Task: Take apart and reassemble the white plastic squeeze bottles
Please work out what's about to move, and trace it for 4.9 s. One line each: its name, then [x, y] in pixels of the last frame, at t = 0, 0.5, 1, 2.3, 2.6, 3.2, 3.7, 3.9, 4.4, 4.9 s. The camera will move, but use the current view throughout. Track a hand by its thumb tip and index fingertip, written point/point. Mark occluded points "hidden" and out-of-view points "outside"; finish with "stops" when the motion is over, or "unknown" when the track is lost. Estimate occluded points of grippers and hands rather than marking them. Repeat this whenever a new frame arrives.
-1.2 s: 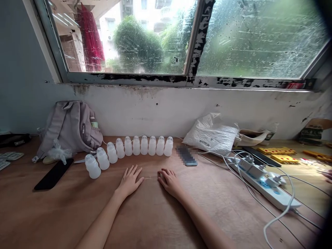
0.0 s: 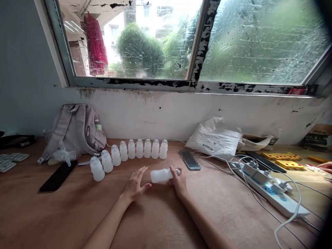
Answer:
white plastic bottle: [160, 176] [157, 193] [153, 188] [157, 193] [153, 190] [153, 187] [146, 173] [151, 176] [177, 151] [172, 152]
clear dome cap: [177, 172] [171, 180] [185, 167] [174, 168] stops
white screw ring: [171, 174] [166, 185] [162, 177] [165, 180] [163, 176] [162, 177] [159, 182] stops
clear silicone nipple: hidden hidden [165, 173] [169, 174] [167, 171] [166, 174] [160, 179] [159, 180] [157, 180] [157, 180]
left hand: [151, 184]/[148, 169] [158, 191]/[162, 189] [149, 180]/[157, 188] [153, 183]/[163, 192] [150, 181]/[160, 187] [151, 182]/[156, 188] [144, 173]/[149, 171] [150, 179]/[148, 168] [151, 179]/[147, 171] [152, 181]/[151, 177]
right hand: [171, 168]/[174, 169] [166, 173]/[169, 182] [181, 165]/[185, 163] [166, 173]/[161, 171] [171, 168]/[166, 168] [169, 170]/[167, 174] [161, 178]/[159, 177] [158, 180]/[157, 174] [176, 153]/[181, 149] [171, 154]/[173, 149]

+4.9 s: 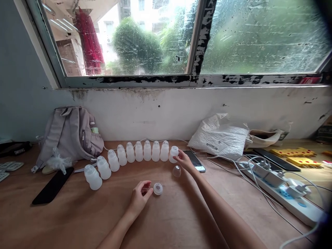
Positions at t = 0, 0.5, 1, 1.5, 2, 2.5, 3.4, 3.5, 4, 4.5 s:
white plastic bottle: [164, 152] [164, 152] [164, 152] [164, 152] [164, 152] [164, 152] [165, 155] [164, 158] [154, 182] [151, 193]
clear dome cap: [165, 143] [165, 143] [165, 143] [165, 143] [165, 143] [165, 143] [174, 150] [174, 151] [159, 164] [156, 171]
white screw ring: [158, 189] [158, 188] [142, 176] [144, 176] [141, 175] [132, 173] [129, 174] stops
white screw ring: [165, 147] [165, 147] [165, 147] [165, 147] [165, 147] [165, 147] hidden hidden hidden [156, 177]
clear silicone nipple: [158, 187] [158, 186] [145, 176] [146, 176] [147, 173] [152, 174] stops
left hand: [153, 188]/[152, 183] [160, 195]/[158, 182] [143, 179]/[144, 172] [145, 180]/[146, 172] [144, 178]/[143, 169] [134, 174]/[131, 168] [130, 171]/[129, 164] [136, 172]/[134, 163] [161, 190]/[156, 179] [150, 190]/[160, 194]
right hand: [173, 156]/[174, 150] [159, 185]/[159, 178] [145, 174]/[145, 173] [148, 175]/[148, 174] [151, 175]/[148, 170] [153, 175]/[150, 171] [165, 151]/[168, 147] [165, 153]/[169, 147] [155, 162]/[155, 166] [154, 163]/[156, 168]

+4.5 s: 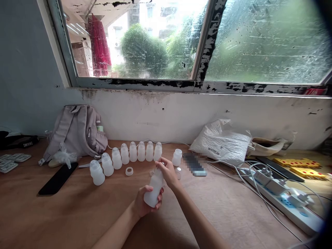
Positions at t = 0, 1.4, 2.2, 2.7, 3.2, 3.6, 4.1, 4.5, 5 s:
white plastic bottle: [153, 191] [152, 181] [152, 180] [153, 186] [148, 188] [149, 186] [151, 184] [143, 173] [150, 173]
clear dome cap: [159, 169] [171, 171] [173, 173] stops
white screw ring: [158, 176] [157, 172] [156, 171] [155, 171] [151, 170] [153, 169] [159, 166] [160, 184] [160, 184]
clear silicone nipple: hidden [160, 169] [159, 168] [157, 166] [152, 165] [155, 164] [162, 162] [160, 182] [160, 182]
left hand: [152, 187]/[162, 192] [154, 185]/[151, 177] [155, 185]/[151, 178] [159, 187]/[156, 183] [148, 182]/[156, 187] [150, 183]/[157, 186] [153, 183]/[157, 183] [146, 174]/[144, 171] [153, 179]/[148, 170]
right hand: [157, 162]/[159, 167] [168, 173]/[170, 169] [171, 171]/[171, 167] [148, 167]/[149, 170] [154, 167]/[150, 162] [159, 159]/[158, 163] [163, 157]/[159, 158] [162, 177]/[161, 179] [158, 164]/[158, 164]

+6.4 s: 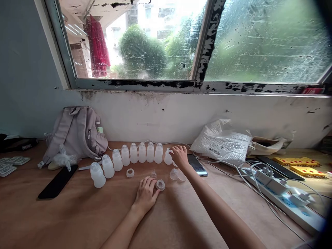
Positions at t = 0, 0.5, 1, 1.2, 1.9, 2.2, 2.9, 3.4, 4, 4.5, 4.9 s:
white screw ring: [160, 185] [156, 185] [153, 187] [154, 185] [152, 183] [136, 173] stops
clear silicone nipple: [161, 184] [157, 185] [155, 186] [157, 185] [162, 178] [162, 176] [157, 174] [154, 175] stops
left hand: [159, 190]/[159, 182] [158, 190]/[157, 181] [155, 190]/[156, 182] [156, 188]/[156, 179] [155, 187]/[153, 178] [138, 175]/[137, 168] [137, 176]/[135, 169] [138, 176]/[138, 170] [141, 179]/[143, 176] [146, 184]/[148, 179] [146, 183]/[149, 180]
right hand: [171, 151]/[170, 150] [158, 185]/[158, 183] [157, 186]/[156, 188] [158, 184]/[159, 186] [163, 179]/[164, 182] [163, 176]/[160, 174] [159, 175]/[156, 173] stops

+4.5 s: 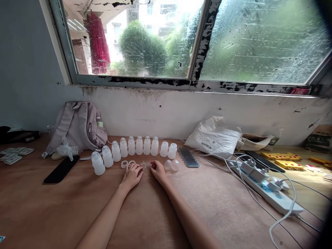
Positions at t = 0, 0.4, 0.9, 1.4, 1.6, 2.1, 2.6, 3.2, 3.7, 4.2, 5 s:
white plastic bottle: [155, 147] [155, 147] [155, 147] [154, 147] [154, 148] [158, 151] [147, 167] [149, 179] [141, 168] [145, 171] [149, 181]
clear dome cap: [155, 139] [155, 139] [155, 139] [155, 139] [155, 139] [154, 145] [152, 152] [158, 154] [161, 162] stops
white screw ring: [155, 142] [155, 142] [155, 142] [154, 141] [155, 142] [153, 149] [150, 158] [155, 166] [141, 156] [146, 158] [151, 162]
left hand: [142, 172]/[144, 169] [142, 172]/[145, 169] [143, 172]/[146, 169] [136, 168]/[136, 160] [136, 168]/[135, 160] [140, 168]/[142, 160] [153, 174]/[147, 162] [147, 176]/[156, 181] [143, 166]/[147, 166] [151, 172]/[150, 170] [148, 180]/[156, 180]
right hand: [152, 167]/[150, 164] [152, 166]/[151, 164] [154, 167]/[151, 163] [155, 145]/[154, 136] [154, 146]/[152, 142] [156, 149]/[155, 146] [152, 149]/[151, 150] [161, 144]/[160, 146] [158, 164]/[158, 159] [150, 152]/[148, 149] [150, 160]/[146, 158]

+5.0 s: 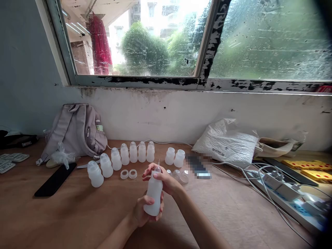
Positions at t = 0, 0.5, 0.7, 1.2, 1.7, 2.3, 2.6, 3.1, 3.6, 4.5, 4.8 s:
white plastic bottle: [153, 197] [152, 184] [152, 184] [153, 191] [149, 182] [147, 185] [146, 184] [151, 189] [145, 176] [148, 170] [162, 153]
white screw ring: [156, 176] [155, 172] [156, 172] [157, 174] [153, 170] [150, 168] [149, 166] [156, 172] [159, 172] [156, 189] [156, 189]
left hand: [153, 200]/[162, 199] [159, 192]/[156, 188] [159, 192]/[156, 187] [155, 194]/[159, 191] [157, 189]/[153, 184] [153, 187]/[153, 187] [151, 186]/[152, 184] [157, 193]/[156, 191] [146, 177]/[150, 178] [149, 179]/[143, 169] [152, 186]/[150, 176]
right hand: [154, 175]/[150, 171] [156, 165]/[156, 165] [156, 163]/[159, 167] [159, 162]/[160, 166] [151, 167]/[155, 167] [155, 163]/[154, 164] [155, 167]/[157, 165] [158, 161]/[159, 166] [160, 166]/[160, 168] [156, 163]/[158, 164] [166, 148]/[164, 149]

